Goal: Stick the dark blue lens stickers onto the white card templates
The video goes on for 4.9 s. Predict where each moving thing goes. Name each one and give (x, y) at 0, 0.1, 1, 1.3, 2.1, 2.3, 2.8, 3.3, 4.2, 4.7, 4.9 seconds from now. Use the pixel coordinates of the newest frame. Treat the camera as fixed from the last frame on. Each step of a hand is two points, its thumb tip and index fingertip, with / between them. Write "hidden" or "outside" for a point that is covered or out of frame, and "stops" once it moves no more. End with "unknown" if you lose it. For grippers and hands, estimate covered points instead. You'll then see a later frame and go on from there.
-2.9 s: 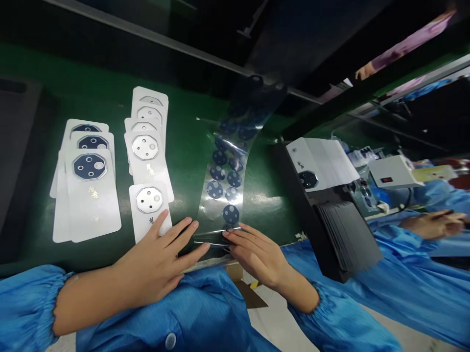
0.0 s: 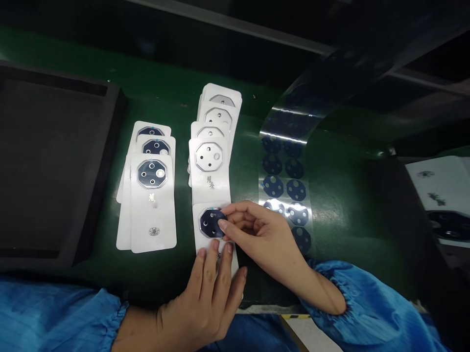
white card template: (214, 241) (214, 241) (215, 240) (215, 240) (216, 241) (215, 241) (215, 243) (214, 239) (222, 249) (142, 203) (142, 203)
dark blue lens sticker: (213, 223) (213, 223) (213, 222) (213, 223) (214, 223) (212, 223) (214, 218) (214, 214) (237, 226) (143, 167) (143, 167)
white card template: (209, 174) (209, 174) (209, 174) (209, 174) (209, 174) (209, 174) (209, 174) (209, 174) (209, 174) (209, 174) (203, 190)
left hand: (242, 304)/(245, 265) (242, 304)/(245, 265) (243, 304)/(247, 267) (243, 303)/(246, 266) (240, 297)/(246, 266) (240, 300)/(245, 267) (241, 308)/(246, 269) (234, 313)/(243, 274) (231, 310)/(259, 297) (236, 340)/(261, 315) (236, 336)/(263, 315)
right hand: (219, 223)/(220, 217) (219, 223)/(220, 216) (220, 223)/(221, 216) (219, 223)/(221, 215) (219, 222)/(220, 216) (221, 222)/(218, 214) (202, 229)/(224, 205) (206, 231)/(225, 209) (229, 239)/(247, 235) (142, 156)/(142, 123) (192, 192)/(199, 148)

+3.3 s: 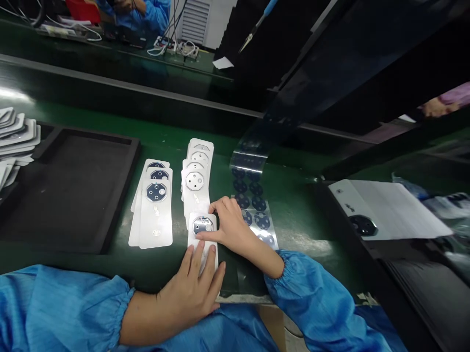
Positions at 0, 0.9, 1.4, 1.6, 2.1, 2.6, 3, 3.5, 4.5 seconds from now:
white card template: (203, 242) (209, 241) (152, 209) stops
dark blue lens sticker: (203, 225) (218, 226) (153, 187) stops
white card template: (196, 193) (196, 193) (196, 193) (196, 202) (248, 231) (218, 263) (219, 266) (218, 266) (225, 270)
dark blue lens sticker: hidden hidden hidden hidden hidden (281, 273) (281, 273) (267, 241) (221, 238)
clear film strip of blue stickers: (250, 191) (250, 191) (250, 191) (250, 191) (250, 191) (259, 198) (261, 200) (256, 185) (250, 189)
left hand: (221, 304)/(224, 264) (216, 293)/(234, 276) (219, 311)/(237, 290) (219, 309)/(238, 290) (218, 320)/(256, 326) (224, 307)/(241, 295) (221, 300)/(238, 285) (223, 321)/(243, 287) (227, 300)/(239, 282)
right hand: (197, 234)/(210, 216) (209, 228)/(220, 225) (156, 178)/(157, 160) (186, 204)/(191, 175) (241, 201)/(255, 198) (264, 253)/(258, 228) (271, 255)/(262, 232) (261, 237)/(262, 242) (225, 239)/(231, 228)

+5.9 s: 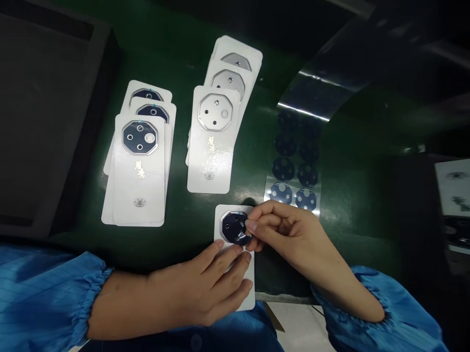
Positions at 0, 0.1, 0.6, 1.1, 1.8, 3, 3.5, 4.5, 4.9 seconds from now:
white card template: (235, 256) (235, 256) (233, 256) (233, 256) (233, 256) (218, 246) (209, 236) (121, 159) (127, 159)
dark blue lens sticker: (236, 228) (238, 228) (238, 227) (238, 227) (238, 226) (225, 218) (224, 215) (117, 110) (122, 117)
clear film strip of blue stickers: (297, 154) (297, 154) (297, 154) (297, 154) (297, 154) (297, 154) (297, 154) (280, 150) (301, 149)
left hand: (233, 301)/(251, 280) (233, 300)/(250, 278) (233, 295)/(251, 276) (233, 296)/(251, 277) (232, 297)/(252, 277) (221, 292)/(254, 285) (226, 311)/(271, 270) (176, 248)/(192, 218) (342, 344)/(312, 254)
right hand: (239, 227)/(247, 226) (241, 226)/(249, 225) (243, 223)/(248, 225) (244, 220)/(248, 223) (245, 220)/(249, 224) (228, 215)/(245, 212) (389, 214)/(350, 199) (324, 261)/(302, 261) unknown

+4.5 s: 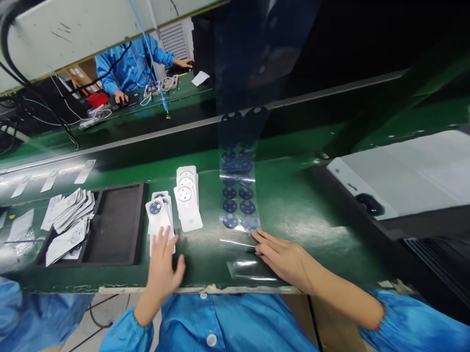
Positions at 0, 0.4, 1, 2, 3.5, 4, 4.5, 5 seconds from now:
white card template: (188, 207) (188, 207) (188, 207) (187, 203) (212, 250) stops
dark blue lens sticker: hidden (243, 250) (214, 236) (226, 210) (200, 225) stops
clear film strip of blue stickers: (238, 194) (234, 195) (232, 185) stops
left hand: (180, 254)/(180, 238) (258, 286)/(241, 246) (213, 237)/(205, 241) (197, 213)/(185, 199) (209, 258)/(215, 250) stops
right hand: (264, 252)/(258, 257) (254, 250)/(263, 265) (219, 225)/(216, 219) (229, 204)/(230, 206) (206, 224)/(209, 227) stops

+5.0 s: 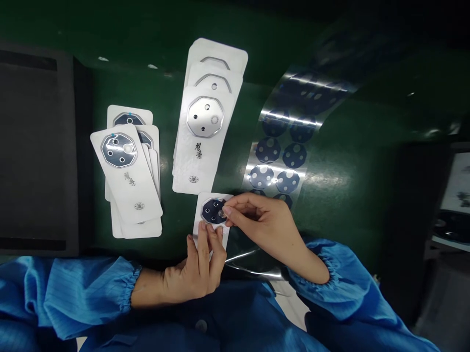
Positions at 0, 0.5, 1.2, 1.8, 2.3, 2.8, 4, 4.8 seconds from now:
white card template: (211, 230) (210, 229) (194, 247) (112, 189) (122, 180) stops
dark blue lens sticker: (214, 211) (211, 208) (200, 229) (99, 158) (107, 152) stops
white card template: (201, 140) (201, 140) (201, 140) (201, 140) (197, 132) (199, 222) (204, 234) (205, 232)
small stack of white card templates: hidden hidden hidden (220, 85) (223, 92) (229, 190) (187, 211) (196, 209)
dark blue lens sticker: hidden hidden hidden (270, 194) (316, 209) (318, 211) (205, 218) (209, 217)
clear film strip of blue stickers: (283, 142) (283, 142) (288, 134) (274, 129) (310, 128) (291, 146) stops
left hand: (208, 241)/(221, 233) (209, 241)/(222, 230) (206, 300)/(219, 286) (148, 227)/(147, 209) (219, 154)/(177, 102) (212, 239)/(186, 218) (197, 240)/(206, 235) (198, 236)/(210, 233)
right hand: (224, 208)/(224, 210) (237, 198)/(241, 204) (260, 208)/(259, 190) (269, 208)/(263, 199) (337, 284)/(319, 256) (343, 222)/(312, 206) (215, 219)/(217, 219) (219, 221)/(218, 217)

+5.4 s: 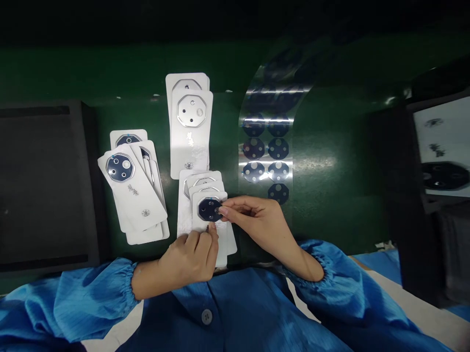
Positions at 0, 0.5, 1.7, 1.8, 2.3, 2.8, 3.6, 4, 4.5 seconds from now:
white card template: (210, 228) (210, 227) (210, 227) (210, 227) (215, 229) (165, 212) (135, 211) stops
small stack of white card templates: (197, 203) (195, 203) (198, 199) (198, 199) (185, 218) (214, 225) (202, 208) stops
dark blue lens sticker: (210, 209) (210, 209) (212, 208) (211, 205) (216, 205) (157, 181) (122, 185) stops
white card template: hidden hidden hidden hidden hidden hidden (387, 214) (383, 223) (387, 236)
left hand: (207, 235)/(216, 226) (207, 234)/(215, 226) (209, 232)/(213, 221) (210, 232)/(215, 217) (224, 284)/(230, 278) (222, 281)/(240, 257) (230, 265)/(242, 241) (233, 268)/(243, 241) (223, 258)/(241, 239)
right hand: (220, 209)/(220, 209) (219, 210)/(219, 209) (219, 201)/(229, 187) (216, 204)/(224, 187) (234, 194)/(234, 192) (155, 161)/(165, 161) (342, 209)/(367, 188) (323, 200)/(353, 196) (321, 200)/(353, 195)

